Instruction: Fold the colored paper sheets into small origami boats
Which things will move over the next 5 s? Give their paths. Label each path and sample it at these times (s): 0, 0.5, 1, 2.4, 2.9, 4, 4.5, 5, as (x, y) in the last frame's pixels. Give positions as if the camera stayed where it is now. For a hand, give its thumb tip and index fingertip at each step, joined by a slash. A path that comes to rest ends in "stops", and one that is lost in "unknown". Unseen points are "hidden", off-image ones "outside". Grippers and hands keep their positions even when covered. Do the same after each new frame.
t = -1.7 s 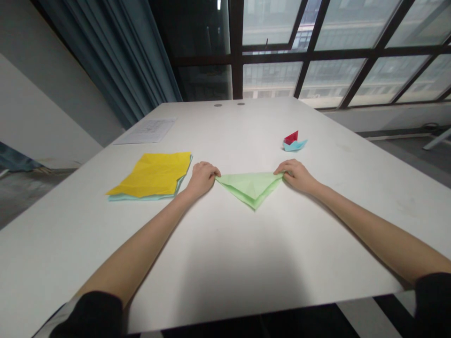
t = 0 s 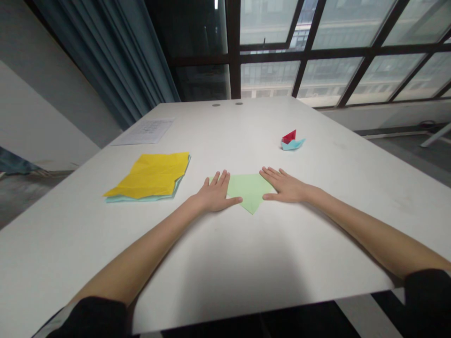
light green paper sheet: (249, 189) (247, 189) (247, 188) (256, 184) (257, 177) (250, 173) (250, 183) (251, 183)
left hand: (243, 199)/(230, 174) (238, 199)/(231, 171) (238, 199)/(231, 171) (229, 180)/(224, 163) (231, 181)/(233, 164) (230, 174)/(232, 164) stops
right hand: (264, 198)/(259, 172) (268, 200)/(259, 176) (268, 190)/(262, 187) (278, 171)/(276, 170) (278, 164)/(277, 163) (272, 169)/(269, 164) (270, 172)/(267, 165) (280, 158)/(273, 158)

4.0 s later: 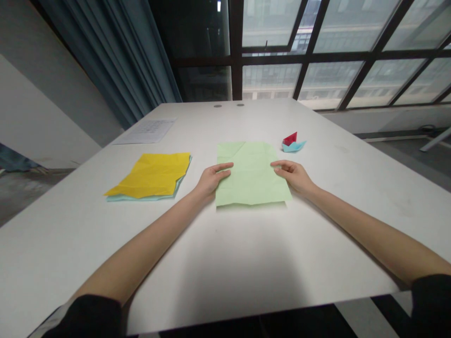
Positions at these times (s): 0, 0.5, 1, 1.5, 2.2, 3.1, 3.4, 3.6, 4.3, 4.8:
light green paper sheet: (252, 174) (252, 184) (253, 184) (259, 203) (259, 175) (256, 187) (257, 193) (257, 199) (250, 184) (256, 199)
left hand: (232, 174)/(233, 165) (236, 176)/(235, 165) (234, 176)/(236, 165) (238, 189)/(244, 177) (235, 172)/(232, 156) (245, 180)/(239, 177) (252, 185)/(245, 173) (253, 185)/(249, 183) (244, 174)/(238, 175) (249, 187)/(247, 180)
right hand: (274, 170)/(271, 165) (272, 173)/(268, 166) (282, 159)/(275, 159) (272, 175)/(263, 166) (278, 164)/(278, 158) (271, 170)/(269, 170) (266, 175)/(263, 174) (262, 179)/(260, 178) (262, 181)/(261, 168) (261, 187)/(257, 174)

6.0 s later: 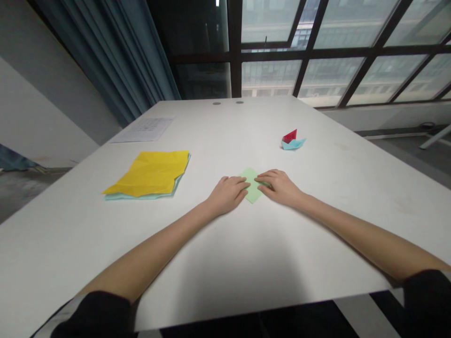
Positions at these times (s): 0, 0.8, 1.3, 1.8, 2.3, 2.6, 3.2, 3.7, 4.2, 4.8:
left hand: (246, 191)/(251, 186) (235, 183)/(236, 178) (231, 185)/(236, 184) (239, 185)/(237, 181) (238, 185)/(237, 179) (238, 186)/(239, 183) (238, 191)/(246, 190) (239, 191)/(246, 190) (238, 185)/(240, 181) (236, 179)/(236, 177)
right hand: (259, 187)/(254, 181) (265, 181)/(262, 174) (273, 183)/(263, 180) (263, 188)/(260, 185) (262, 189)/(259, 184) (262, 188)/(260, 184) (263, 187)/(254, 183) (264, 191)/(254, 193) (267, 192)/(255, 195) (261, 194)/(255, 193)

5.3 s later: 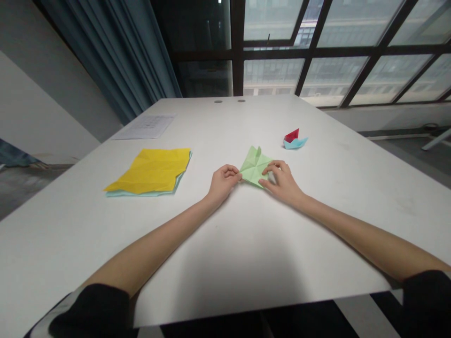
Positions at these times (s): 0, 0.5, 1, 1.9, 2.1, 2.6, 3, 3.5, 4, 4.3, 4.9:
light green paper sheet: (255, 166) (255, 157) (265, 151) (254, 181) (254, 180) (254, 179) (253, 182) (251, 182) (249, 181) (248, 180) (253, 186)
left hand: (244, 175)/(238, 173) (242, 173)/(235, 171) (239, 174)/(236, 173) (248, 190)/(251, 187) (247, 189)/(248, 186) (239, 182)/(237, 176) (238, 182)/(239, 177) (244, 185)/(245, 185) (238, 180)/(237, 178) (236, 179)/(235, 176) (237, 185)/(245, 185)
right hand: (261, 181)/(264, 173) (263, 174)/(271, 163) (277, 163)/(279, 161) (262, 187)/(261, 187) (264, 183)/(264, 184) (265, 182)/(265, 172) (271, 181)/(264, 178) (260, 188)/(255, 184) (258, 189)/(253, 183) (258, 189)/(253, 183) (258, 189)/(252, 177)

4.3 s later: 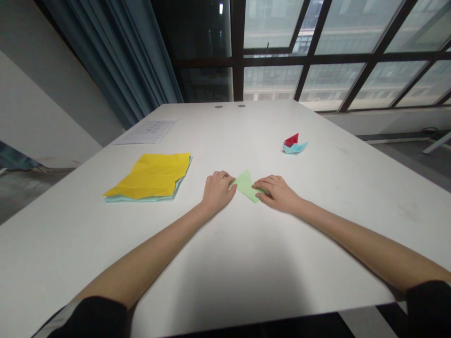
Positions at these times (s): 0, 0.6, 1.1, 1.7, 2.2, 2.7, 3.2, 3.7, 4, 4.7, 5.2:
light green paper sheet: (247, 186) (252, 192) (251, 192) (252, 191) (254, 186) (253, 187) (253, 188) (251, 188) (250, 189) (255, 193) (256, 195)
left hand: (235, 184)/(235, 182) (236, 191)/(244, 190) (240, 190)/(243, 189) (245, 190)/(244, 188) (252, 187)/(247, 181) (255, 186)/(246, 181) (249, 188)/(246, 180) (247, 193)/(244, 181) (247, 190)/(243, 181) (245, 192)/(247, 182) (246, 194)/(248, 182)
right hand: (257, 195)/(252, 188) (258, 195)/(252, 182) (264, 196)/(254, 199) (259, 201)/(254, 202) (259, 189)/(255, 184) (254, 195)/(254, 187) (256, 193)/(254, 186) (260, 192)/(253, 187) (261, 191)/(253, 187) (263, 189)/(256, 179) (263, 189)/(256, 180)

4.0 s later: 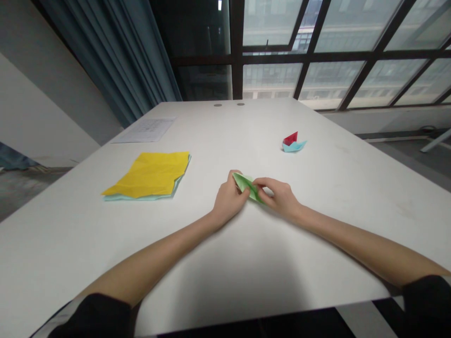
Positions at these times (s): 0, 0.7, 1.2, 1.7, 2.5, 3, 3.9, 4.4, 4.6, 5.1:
left hand: (246, 189)/(243, 180) (244, 191)/(246, 181) (245, 192)/(247, 181) (246, 189)/(247, 181) (248, 187)/(252, 180) (237, 175)/(249, 175) (248, 195)/(252, 188) (256, 204)/(252, 188) (256, 203)/(253, 188) (252, 202)/(253, 194)
right hand: (260, 190)/(253, 186) (262, 187)/(255, 178) (262, 188)/(255, 179) (261, 186)/(255, 177) (260, 185)/(255, 177) (271, 171)/(258, 178) (261, 189)/(254, 189) (258, 198)/(254, 188) (257, 197)/(255, 188) (260, 199)/(255, 188)

